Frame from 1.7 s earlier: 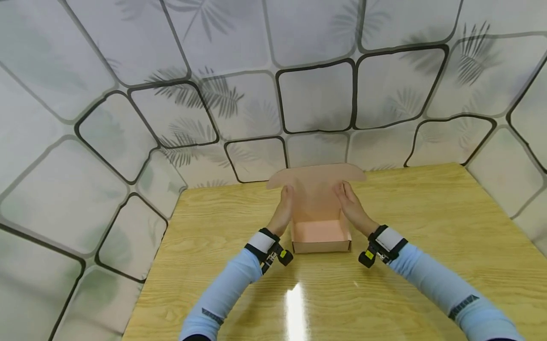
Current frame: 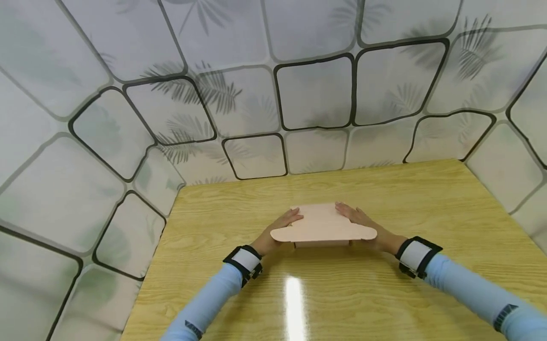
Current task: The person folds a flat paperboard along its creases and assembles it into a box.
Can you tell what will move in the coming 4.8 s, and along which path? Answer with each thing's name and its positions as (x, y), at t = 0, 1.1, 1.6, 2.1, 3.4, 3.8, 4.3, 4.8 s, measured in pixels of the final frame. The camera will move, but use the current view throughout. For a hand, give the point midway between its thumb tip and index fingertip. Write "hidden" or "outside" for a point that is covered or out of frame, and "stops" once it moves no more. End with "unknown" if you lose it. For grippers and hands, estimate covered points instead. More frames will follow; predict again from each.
pink paperboard box: (322, 224) (323, 233) (323, 234) (321, 223) (323, 216) stops
left hand: (300, 226) (301, 236) (295, 231) (293, 216) (289, 213) (289, 209) (287, 198) (293, 194)
right hand: (341, 218) (343, 234) (345, 227) (344, 215) (342, 208) (357, 200) (360, 191) (350, 186)

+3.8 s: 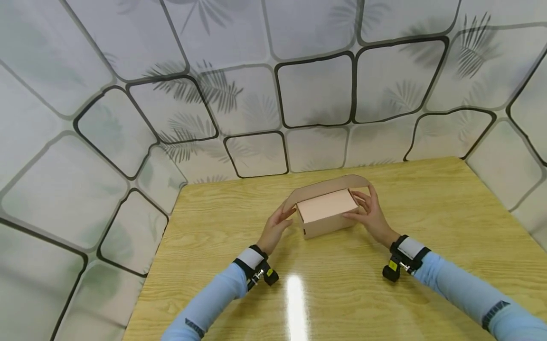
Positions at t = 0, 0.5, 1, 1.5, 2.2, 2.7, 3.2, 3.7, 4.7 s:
left hand: (290, 206) (288, 196) (293, 192) (295, 195) (296, 195) (297, 204) (294, 204) (295, 209) (296, 211)
right hand: (357, 197) (360, 189) (350, 184) (347, 189) (349, 191) (348, 199) stops

